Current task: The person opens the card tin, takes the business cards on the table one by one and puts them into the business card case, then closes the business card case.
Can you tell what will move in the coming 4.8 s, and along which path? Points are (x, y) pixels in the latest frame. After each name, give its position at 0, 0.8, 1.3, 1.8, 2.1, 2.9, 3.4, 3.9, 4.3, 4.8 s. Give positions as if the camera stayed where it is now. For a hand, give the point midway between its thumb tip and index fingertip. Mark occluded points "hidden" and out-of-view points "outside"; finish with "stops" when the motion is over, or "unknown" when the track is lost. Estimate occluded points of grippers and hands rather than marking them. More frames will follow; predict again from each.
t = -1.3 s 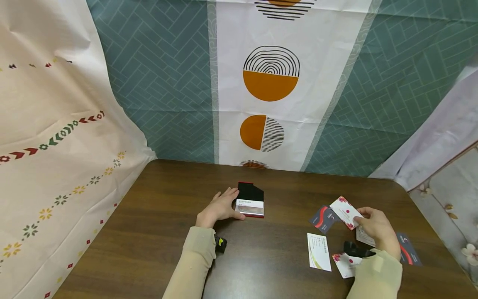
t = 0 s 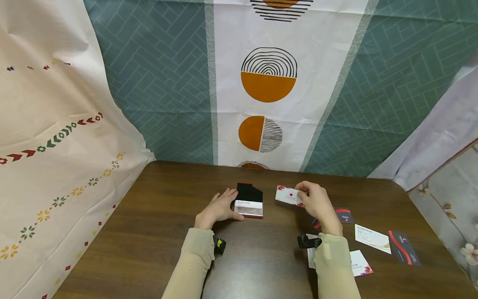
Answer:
white business card with red flowers: (290, 196) (258, 194) (251, 194) (250, 196) (249, 197) (249, 202) (248, 205) stops
right hand: (296, 191) (263, 190) (256, 191) (254, 191) (253, 192) (252, 197) (252, 202) (251, 204) (252, 203) (257, 198)

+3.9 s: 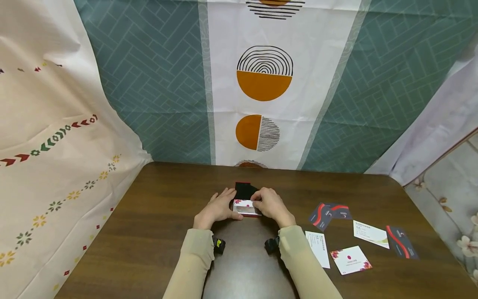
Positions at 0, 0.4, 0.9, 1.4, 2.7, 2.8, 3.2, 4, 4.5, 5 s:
white business card with yellow-green curve: (317, 248) (317, 248) (317, 248) (317, 248) (310, 248) (308, 247) (305, 247) (305, 245) (283, 213) (257, 194)
right hand: (250, 203) (250, 202) (256, 197) (282, 203) (310, 251) (308, 248) (305, 248) (309, 238) (288, 206) (262, 188)

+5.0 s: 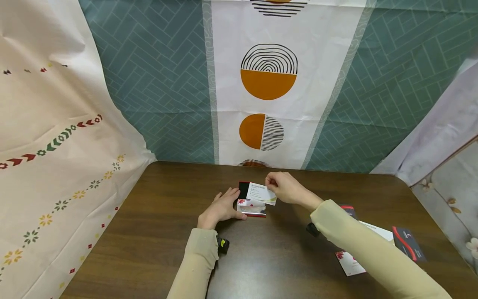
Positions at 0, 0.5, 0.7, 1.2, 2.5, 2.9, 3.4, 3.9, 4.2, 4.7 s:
white business card with yellow-green curve: (261, 194) (251, 193) (250, 193) (252, 196) (250, 205) stops
right hand: (266, 187) (256, 187) (256, 187) (255, 189) (254, 200) (254, 201) (254, 201) (276, 189) (298, 194) (326, 210)

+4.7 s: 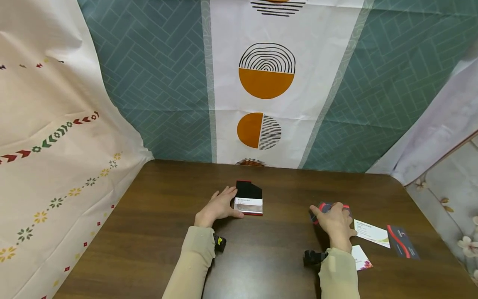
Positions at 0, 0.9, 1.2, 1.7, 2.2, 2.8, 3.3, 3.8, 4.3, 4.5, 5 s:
dark business card with red wave: (318, 213) (328, 212) (324, 212) (318, 216) (301, 202) (272, 183) (255, 179) (250, 186) (250, 191) (250, 192) (247, 199)
right hand: (322, 209) (328, 219) (326, 222) (327, 218) (309, 203) (279, 182) (261, 178) (255, 183) (255, 188) (255, 188) (252, 194)

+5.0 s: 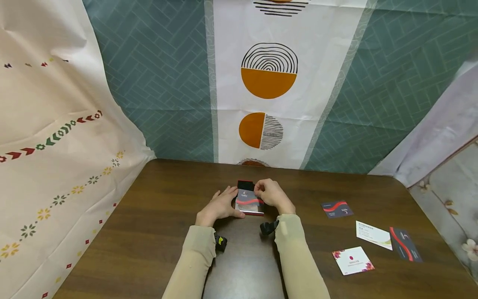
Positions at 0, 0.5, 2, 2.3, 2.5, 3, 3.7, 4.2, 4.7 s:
dark business card with red wave: (338, 209) (338, 209) (338, 209) (338, 209) (338, 209) (336, 208) (331, 205) (330, 194) (322, 189)
right hand: (253, 194) (252, 198) (295, 191) (322, 197) (338, 201) (344, 213) (342, 206) (338, 197) (333, 189)

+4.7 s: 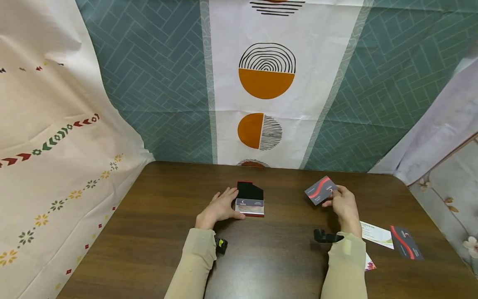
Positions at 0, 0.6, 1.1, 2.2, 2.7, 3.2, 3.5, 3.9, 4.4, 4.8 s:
dark business card with red wave: (321, 190) (297, 188) (275, 184) (247, 194) (246, 198) (246, 199) (245, 203) stops
right hand: (333, 189) (306, 182) (278, 173) (243, 186) (242, 191) (244, 194) (241, 198) stops

